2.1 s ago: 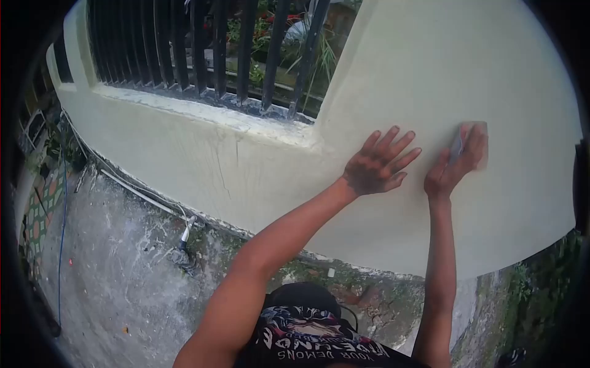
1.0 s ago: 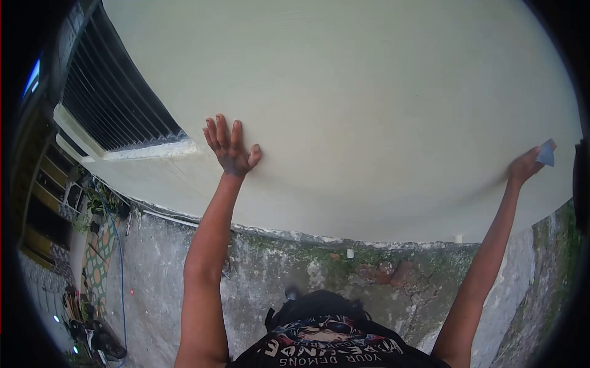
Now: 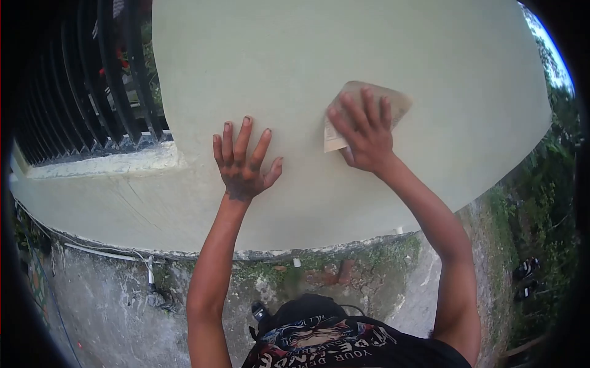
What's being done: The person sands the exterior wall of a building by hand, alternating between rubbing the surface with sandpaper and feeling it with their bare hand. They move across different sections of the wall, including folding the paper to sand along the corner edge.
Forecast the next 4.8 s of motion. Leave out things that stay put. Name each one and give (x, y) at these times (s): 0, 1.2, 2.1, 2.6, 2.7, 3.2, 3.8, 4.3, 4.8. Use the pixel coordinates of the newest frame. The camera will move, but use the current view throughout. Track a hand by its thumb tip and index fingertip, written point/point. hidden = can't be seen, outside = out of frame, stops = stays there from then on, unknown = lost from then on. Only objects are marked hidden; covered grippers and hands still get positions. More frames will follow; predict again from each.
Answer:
folded sandpaper sheet: (364, 112) (474, 180) (519, 131) (465, 197) (465, 197) (505, 124) (531, 129) (482, 191) (526, 132)
left hand: (281, 156)/(275, 131) (392, 151)/(392, 125) (461, 161)/(470, 145) (456, 160)/(466, 144) (456, 161)/(465, 146) (439, 174)/(447, 161) (481, 159)/(490, 148) (483, 158)/(490, 148) (463, 175)/(472, 165)
right hand: (338, 136)/(328, 108) (474, 175)/(472, 176) (512, 124)/(520, 118) (467, 193)/(463, 196) (467, 192)/(464, 195) (490, 127)/(503, 115) (529, 124)/(535, 117) (484, 187)/(482, 191) (517, 128)/(528, 121)

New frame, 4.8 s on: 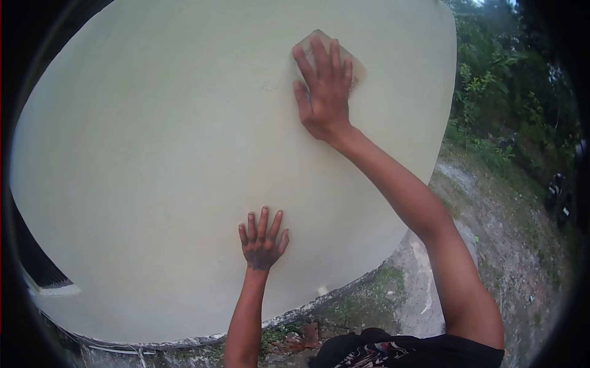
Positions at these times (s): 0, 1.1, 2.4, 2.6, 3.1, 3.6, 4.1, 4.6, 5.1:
folded sandpaper sheet: (327, 66) (447, 122) (405, 85) (429, 128) (448, 127) (432, 180) (425, 158) (427, 133) (406, 125)
left hand: (283, 229)/(278, 211) (361, 175)/(356, 152) (297, 209)/(281, 190) (355, 196)/(350, 175) (374, 191)/(369, 173) (377, 188)/(365, 174) (439, 150)/(433, 136) (434, 127)/(442, 121) (431, 135)/(439, 139)
right hand: (295, 84)/(293, 48) (441, 119)/(448, 110) (383, 88)/(390, 64) (416, 130)/(423, 114) (449, 128)/(440, 130) (434, 178)/(429, 187) (428, 156)/(419, 161) (427, 126)/(416, 127) (407, 118)/(396, 118)

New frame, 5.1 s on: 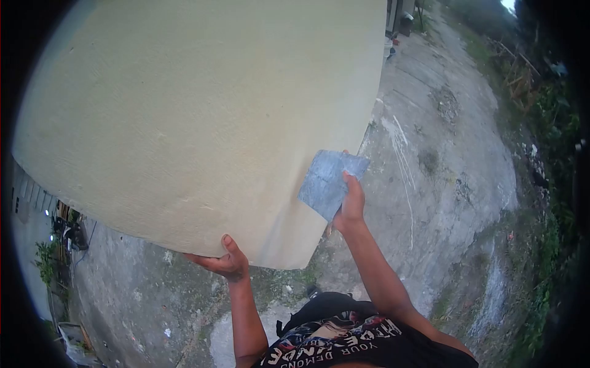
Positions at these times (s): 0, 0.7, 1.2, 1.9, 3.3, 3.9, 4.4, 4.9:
folded sandpaper sheet: (330, 182) (391, 93) (333, 7) (133, 74) outside (210, 121) (373, 17) (355, 50)
left hand: (225, 237)/(178, 243) (242, 169)/(207, 164) (236, 183)/(199, 178) (239, 195)/(211, 184) (238, 200)/(206, 195) (240, 197)/(177, 210) (291, 118)/(267, 99) (288, 160)/(277, 139)
right hand: (344, 173)/(338, 156) (401, 85)/(399, 74) (307, 4)/outside (143, 152)/(64, 141) outside (228, 157)/(175, 162) (366, 19)/(371, 7) (347, 45)/(355, 41)

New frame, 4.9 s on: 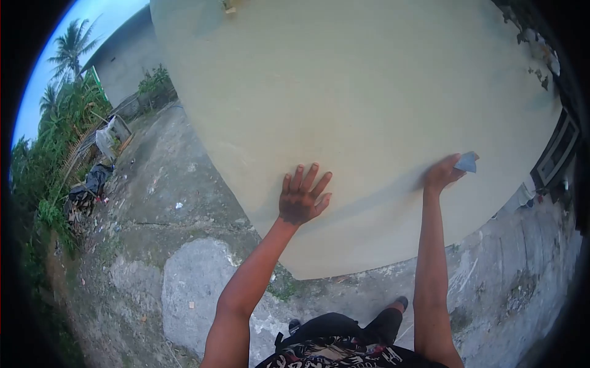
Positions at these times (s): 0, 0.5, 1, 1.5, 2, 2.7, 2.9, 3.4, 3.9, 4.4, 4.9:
folded sandpaper sheet: (465, 164) (222, 104) (370, 120) (496, 172) (392, 127) (299, 158) (415, 140) (490, 196) (370, 158) (254, 185) (478, 158)
left hand: (328, 193)/(330, 172) (249, 210)/(223, 190) (308, 179)/(288, 148) (331, 179)/(311, 154) (309, 207)/(306, 185) (251, 168)/(230, 136) (346, 174)/(342, 146) (373, 172)/(364, 143) (302, 211)/(288, 183) (240, 206)/(211, 180) (373, 183)/(367, 159)
right hand: (459, 153)/(474, 156) (213, 138)/(187, 106) (344, 145)/(333, 106) (492, 167)/(501, 162) (372, 123)/(411, 109) (288, 173)/(264, 153) (385, 145)/(397, 118) (489, 188)/(488, 191) (348, 154)/(390, 145) (247, 205)/(226, 187) (466, 158)/(478, 143)

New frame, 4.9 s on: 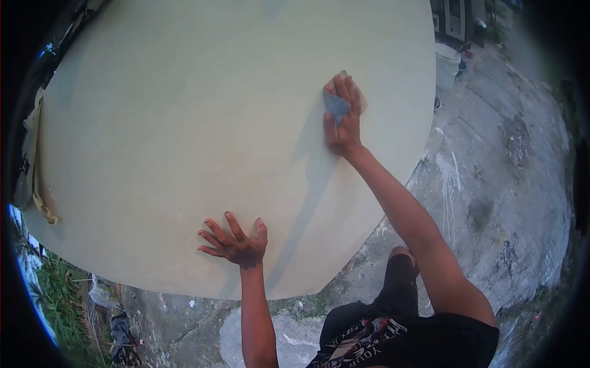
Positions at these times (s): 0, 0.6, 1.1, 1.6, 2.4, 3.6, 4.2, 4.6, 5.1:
folded sandpaper sheet: (342, 98) (351, 160) (207, 291) (245, 176) (377, 181) (241, 199) (408, 66) (374, 33) (332, 7)
left hand: (256, 218)/(225, 211) (209, 243)/(185, 229) (148, 265)/(127, 251) (160, 266)/(134, 261) (251, 227)/(223, 214) (202, 272)/(182, 261) (250, 213)/(219, 204) (266, 193)/(229, 190) (336, 82)/(299, 67)
right hand: (327, 111)/(328, 83) (339, 160)/(356, 151) (213, 300)/(187, 299) (233, 196)/(218, 174) (372, 177)/(374, 178) (223, 217)/(210, 195) (401, 64)/(410, 56) (351, 47)/(356, 15) (319, 31)/outside

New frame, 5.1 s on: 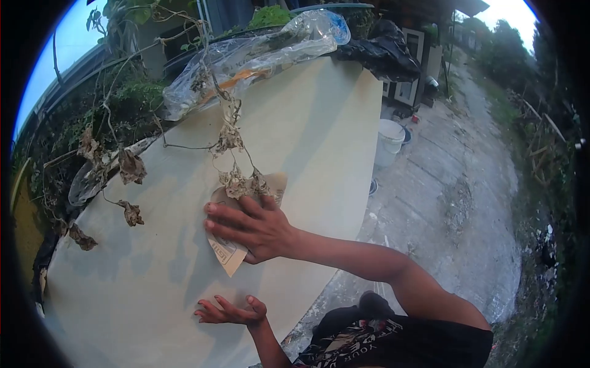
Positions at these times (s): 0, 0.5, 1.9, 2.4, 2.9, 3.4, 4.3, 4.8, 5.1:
folded sandpaper sheet: (243, 219) (370, 97) (262, 206) (378, 149) (364, 167) (236, 276) (368, 196) (355, 199) (295, 213)
left hand: (246, 297)/(213, 295) (276, 258)/(248, 253) (245, 300)/(224, 301) (279, 248)/(254, 251) (277, 262)/(257, 259) (227, 311)/(205, 315) (297, 236)/(277, 238) (281, 263)/(262, 259) (223, 309)/(194, 317)
right hand: (230, 248)/(203, 226) (355, 103)/(368, 80) (245, 233)/(227, 209) (372, 147)/(381, 142) (356, 165)/(364, 161) (232, 293)/(206, 286) (364, 192)/(362, 193) (348, 196)/(350, 198) (278, 225)/(289, 189)

